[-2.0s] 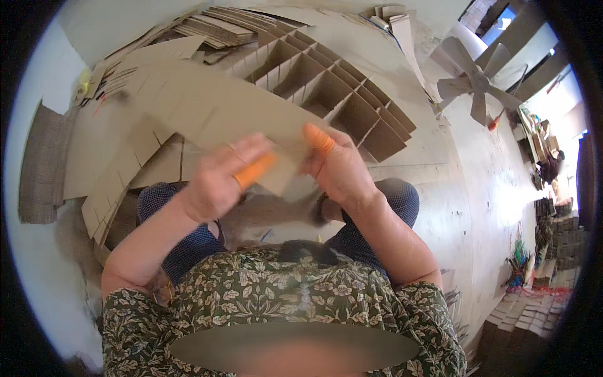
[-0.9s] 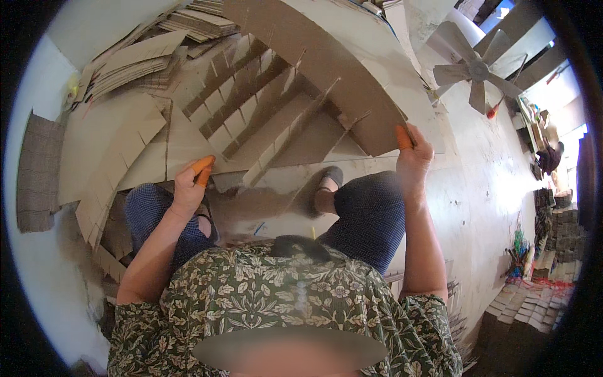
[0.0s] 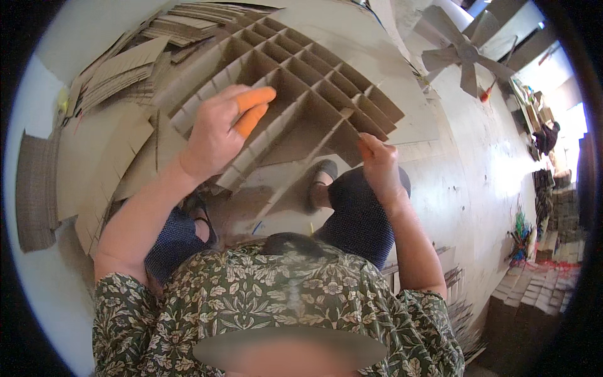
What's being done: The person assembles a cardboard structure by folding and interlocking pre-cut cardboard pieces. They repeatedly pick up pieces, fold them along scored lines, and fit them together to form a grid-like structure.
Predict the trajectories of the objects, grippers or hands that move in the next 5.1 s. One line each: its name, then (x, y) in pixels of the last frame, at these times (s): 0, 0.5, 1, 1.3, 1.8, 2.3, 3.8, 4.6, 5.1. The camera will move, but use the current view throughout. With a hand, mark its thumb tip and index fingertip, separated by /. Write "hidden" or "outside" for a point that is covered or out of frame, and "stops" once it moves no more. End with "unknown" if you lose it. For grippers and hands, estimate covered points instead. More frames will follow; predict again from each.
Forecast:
slotted cardboard strip: (306, 92) (276, 84) (294, 82) (299, 82) hidden hidden hidden hidden hidden
slotted cardboard strip: (111, 168) (111, 168) (111, 179) (111, 165) (303, 82) (330, 80) (294, 85) (287, 96) (253, 96)
cardboard divider grid: (287, 99) (287, 99) (287, 99) (287, 99) (287, 99) (287, 99) (287, 99) (275, 110) (266, 97)
left hand: (262, 108)/(272, 93) (340, 115)/(329, 112) (143, 147)/(134, 141) (131, 129)/(130, 123) (252, 145)/(259, 121) (210, 171)/(209, 159) (215, 170)/(216, 161) (247, 179)/(242, 174) (200, 146)/(188, 132)
right hand: (360, 143)/(359, 135) (351, 147)/(351, 140) (368, 133)/(372, 124) (379, 136)/(386, 121) (401, 123)/(404, 106) (398, 138)/(398, 130) (367, 141)/(368, 135) (369, 145)/(360, 121) (322, 87)/(314, 53)

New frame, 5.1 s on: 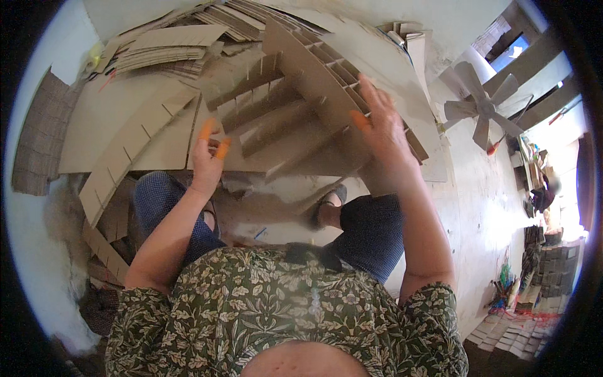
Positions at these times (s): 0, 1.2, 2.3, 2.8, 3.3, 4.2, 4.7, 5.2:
slotted cardboard strip: (130, 143) (145, 132) (301, 127) (411, 124) (351, 107) (321, 112) (329, 110) (329, 112)
cardboard divider grid: (311, 108) (329, 104) (331, 117) stops
left hand: (225, 141)/(217, 124) (177, 116)/(172, 111) (311, 211)/(334, 199) (270, 176)/(273, 157) (268, 176)/(271, 163) (260, 170)/(266, 157) (174, 120)/(165, 107) (171, 117)/(165, 118)
right hand: (360, 112)/(361, 80) (376, 155)/(376, 142) (386, 172)/(373, 160) (446, 173)/(447, 165) (420, 161)/(421, 152) (395, 169)/(395, 159) (386, 162)/(387, 150) (398, 174)/(398, 164)

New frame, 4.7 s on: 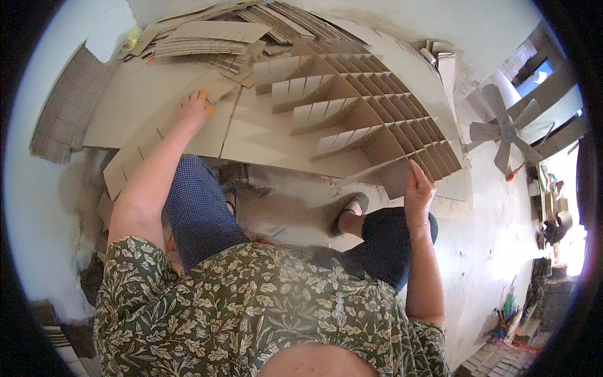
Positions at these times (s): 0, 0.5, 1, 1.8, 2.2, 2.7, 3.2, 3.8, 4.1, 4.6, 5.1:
slotted cardboard strip: (165, 127) (161, 127) (226, 83) (387, 101) (366, 94) (358, 108) (353, 108) (361, 106) (360, 103) (355, 98) (343, 101)
left hand: (208, 106)/(202, 92) (206, 103)/(199, 103) (234, 88)/(240, 75) (288, 191)/(295, 180) (288, 190)/(293, 182) (288, 189)/(293, 183) (275, 173)/(279, 164) (271, 78)/(273, 66) (296, 58)/(312, 53) (292, 53)/(295, 36) (280, 76)/(279, 68)
right hand: (410, 173)/(412, 161) (421, 183)/(422, 172) (385, 166)/(379, 154) (431, 177)/(433, 169) (421, 179)/(423, 170) (409, 174)/(413, 168) (407, 183)/(408, 180) (419, 183)/(420, 180) (415, 183)/(416, 179) (409, 150)/(424, 123) (381, 129)/(369, 107)

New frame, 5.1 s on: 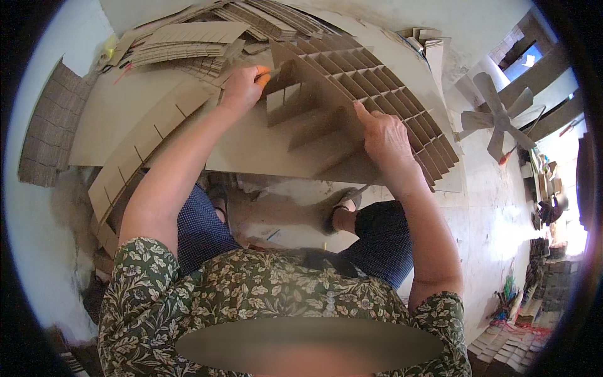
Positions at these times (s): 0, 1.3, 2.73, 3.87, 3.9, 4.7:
slotted cardboard strip: (334, 104) (352, 125) hidden hidden hidden hidden
slotted cardboard strip: (143, 139) (143, 139) (395, 112) (350, 116) (350, 116) (341, 118)
left hand: (267, 77)/(266, 68) (223, 113)/(213, 95) (286, 149)/(293, 134) (276, 150)/(282, 140) (275, 149)/(280, 139) (191, 114)/(187, 111)
right hand: (372, 125)/(360, 104) (406, 180)/(401, 152) (430, 172)/(437, 154) (401, 181)/(401, 175) (400, 180)/(400, 173) (387, 180)/(390, 175)

